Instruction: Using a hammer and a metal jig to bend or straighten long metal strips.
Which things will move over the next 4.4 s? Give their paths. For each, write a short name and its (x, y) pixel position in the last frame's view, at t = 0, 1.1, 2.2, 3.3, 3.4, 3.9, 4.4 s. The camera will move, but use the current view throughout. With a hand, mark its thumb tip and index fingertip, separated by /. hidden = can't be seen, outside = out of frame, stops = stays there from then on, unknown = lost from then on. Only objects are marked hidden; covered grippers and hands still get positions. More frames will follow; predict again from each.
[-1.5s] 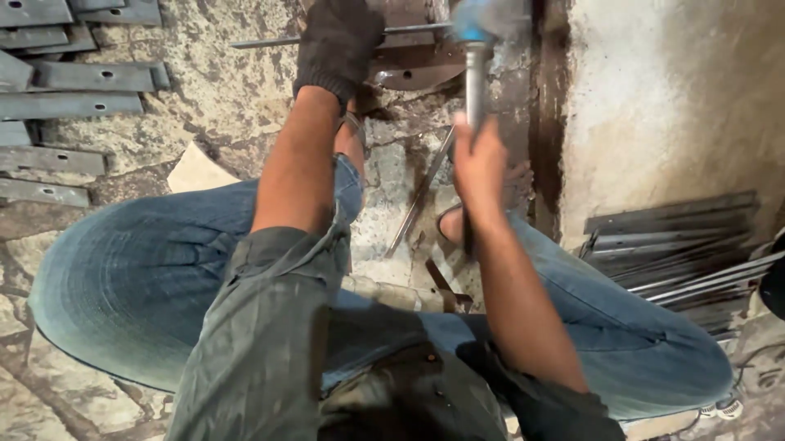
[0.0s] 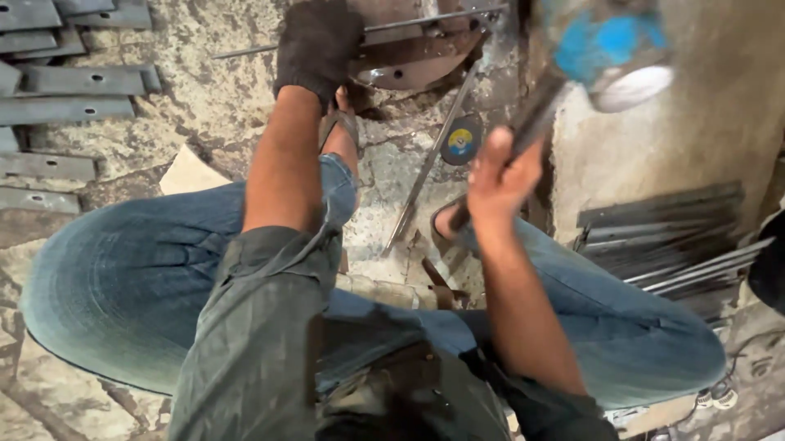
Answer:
blue-headed hammer: (530, 123) (491, 122) (466, 117) (467, 127) (441, 123) (452, 129) (545, 166)
long flat metal strip with holes: (362, 31) (387, 35) (387, 39) (379, 42) (383, 40) (400, 43) (416, 39)
left hand: (351, 36)/(347, 31) (379, 39)/(379, 36) (360, 40)/(360, 40) (350, 42)/(349, 44) (351, 42)/(351, 42) (373, 43)/(372, 44) (399, 41)/(387, 39)
right hand: (502, 135)/(499, 134) (465, 128)/(468, 135) (452, 124)/(471, 118) (452, 139)/(470, 125) (429, 130)/(443, 130) (442, 134)/(454, 131) (549, 144)/(544, 152)

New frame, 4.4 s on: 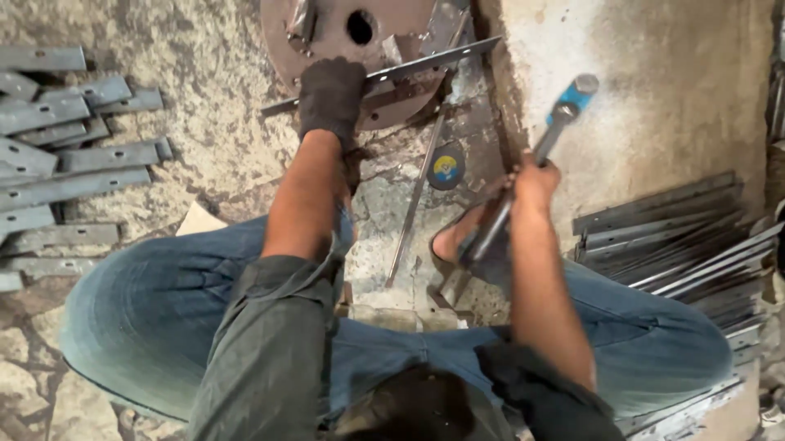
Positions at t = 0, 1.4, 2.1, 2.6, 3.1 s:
blue-headed hammer: (530, 169) (580, 171) stops
long flat metal strip with holes: (383, 76) (590, 217) (541, 167) (560, 190) (554, 218)
thin straight metal bar: (417, 192) (425, 201) (416, 174) (479, 177) (510, 206)
left hand: (368, 80)/(358, 81) (435, 182)/(418, 188) (420, 186)/(414, 182) (499, 180)/(486, 167) (532, 205)/(536, 173)
right hand: (528, 148)/(526, 156) (616, 217)/(579, 205) (534, 186)/(527, 174) (551, 210)/(543, 188) (546, 232)/(549, 202)

